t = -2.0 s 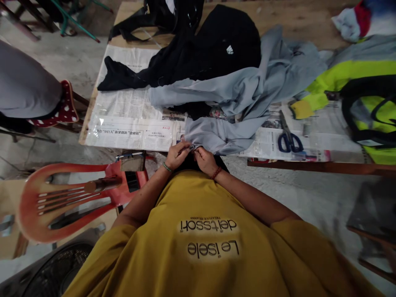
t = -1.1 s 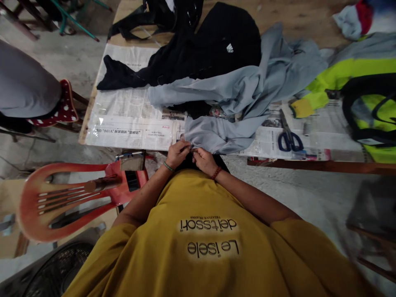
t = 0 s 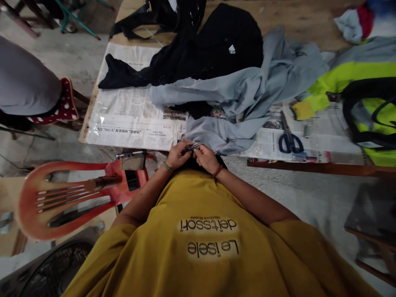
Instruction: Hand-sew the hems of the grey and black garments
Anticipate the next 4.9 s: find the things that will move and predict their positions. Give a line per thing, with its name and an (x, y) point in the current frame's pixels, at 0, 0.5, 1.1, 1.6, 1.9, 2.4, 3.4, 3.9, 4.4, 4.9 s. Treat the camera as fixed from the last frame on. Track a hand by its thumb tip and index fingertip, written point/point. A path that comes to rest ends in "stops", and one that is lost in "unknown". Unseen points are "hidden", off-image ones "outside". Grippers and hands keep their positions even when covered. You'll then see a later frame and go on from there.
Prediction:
left hand: (190, 151)/(193, 145) (191, 148)/(194, 148) (191, 148)/(194, 147) (191, 146)/(193, 144) (191, 147)/(193, 145) (191, 145)/(192, 143) (208, 142)/(207, 139) (206, 165)/(207, 165) (216, 146)/(209, 141) (205, 169)/(203, 171)
right hand: (193, 149)/(193, 153) (195, 149)/(195, 153) (196, 141)/(195, 142) (193, 140)/(194, 142) (196, 128)/(200, 131) (191, 128)/(192, 129) (198, 130)/(201, 130) stops

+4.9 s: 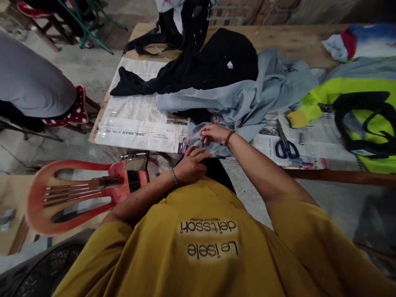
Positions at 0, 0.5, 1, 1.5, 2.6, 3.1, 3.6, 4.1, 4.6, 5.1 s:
grey garment: (246, 106) (247, 104) (246, 104) (231, 108) (244, 105) stops
left hand: (204, 170)/(202, 172) (186, 152)/(189, 148) (193, 149)/(193, 147) (192, 149)/(193, 148) (193, 149)/(192, 148) (186, 139)/(183, 138) (183, 132)/(179, 133) (181, 136)/(180, 134) (183, 140)/(183, 135) (183, 143)/(185, 141)
right hand: (198, 134)/(200, 134) (200, 132)/(202, 132) (195, 129)/(197, 131) (232, 97)/(230, 99) (310, 67)/(310, 64) (247, 129)/(242, 126) (238, 147)/(237, 146) (250, 140)/(248, 141) (238, 142)/(239, 142) (242, 142)/(242, 143)

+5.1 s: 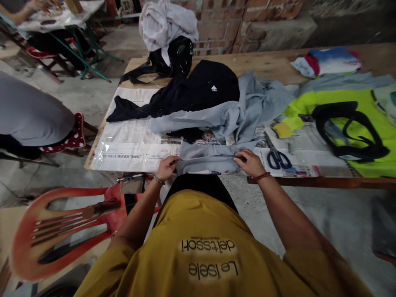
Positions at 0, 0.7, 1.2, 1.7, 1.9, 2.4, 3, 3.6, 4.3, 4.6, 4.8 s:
grey garment: (231, 123) (224, 127) (232, 124) stops
right hand: (234, 157)/(234, 157) (229, 109)/(235, 100) (297, 102)/(297, 99) unknown

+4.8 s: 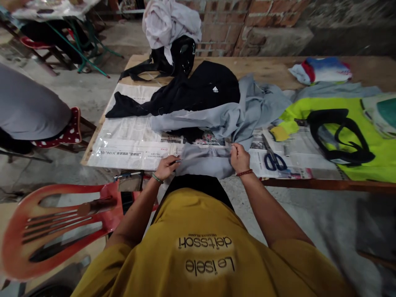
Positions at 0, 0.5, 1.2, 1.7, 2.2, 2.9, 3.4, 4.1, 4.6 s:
grey garment: (231, 125) (231, 125) (233, 122) (228, 121) (227, 122) (228, 121) (225, 124) (223, 127) (221, 126)
left hand: (180, 163)/(180, 162) (179, 166)/(183, 164) (177, 130)/(186, 127) (168, 165)/(174, 168) (178, 119)/(180, 118) (158, 123)/(156, 120) (158, 155)/(159, 147) (166, 170)/(171, 171) (169, 162)/(173, 153)
right hand: (232, 146)/(229, 145) (194, 180)/(190, 181) (255, 122)/(250, 123) (227, 162)/(224, 162) (229, 160)/(226, 160) (229, 160)/(226, 160) (228, 160)/(226, 160) (230, 158)/(228, 159) (219, 126)/(220, 128)

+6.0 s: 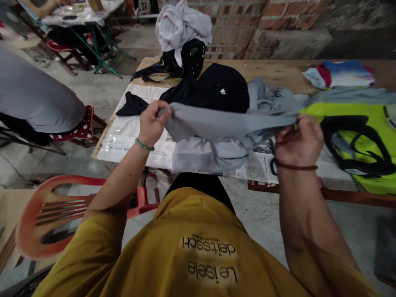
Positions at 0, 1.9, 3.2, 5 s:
grey garment: (230, 128) (237, 113) (233, 128) (233, 128)
left hand: (169, 109)/(168, 112) (202, 79)/(206, 81) (188, 150)/(190, 149) (188, 168)/(185, 170)
right hand: (299, 119)/(300, 119) (339, 177)/(345, 176) (292, 204)/(293, 206) unknown

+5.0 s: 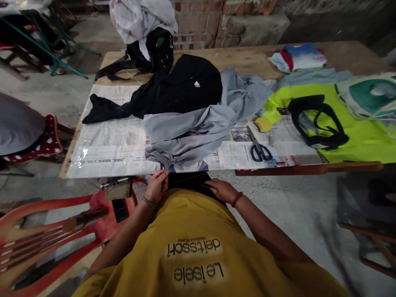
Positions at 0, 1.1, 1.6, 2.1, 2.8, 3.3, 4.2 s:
blue-handled scissors: (257, 148) (231, 179) (199, 186) (193, 186) (230, 166) (260, 155) (260, 155)
left hand: (172, 170)/(170, 172) (168, 174)/(165, 176) (167, 176)/(164, 178) (168, 177)/(165, 179) (160, 172)/(158, 165) (156, 153)/(158, 151) (138, 152)/(135, 155)

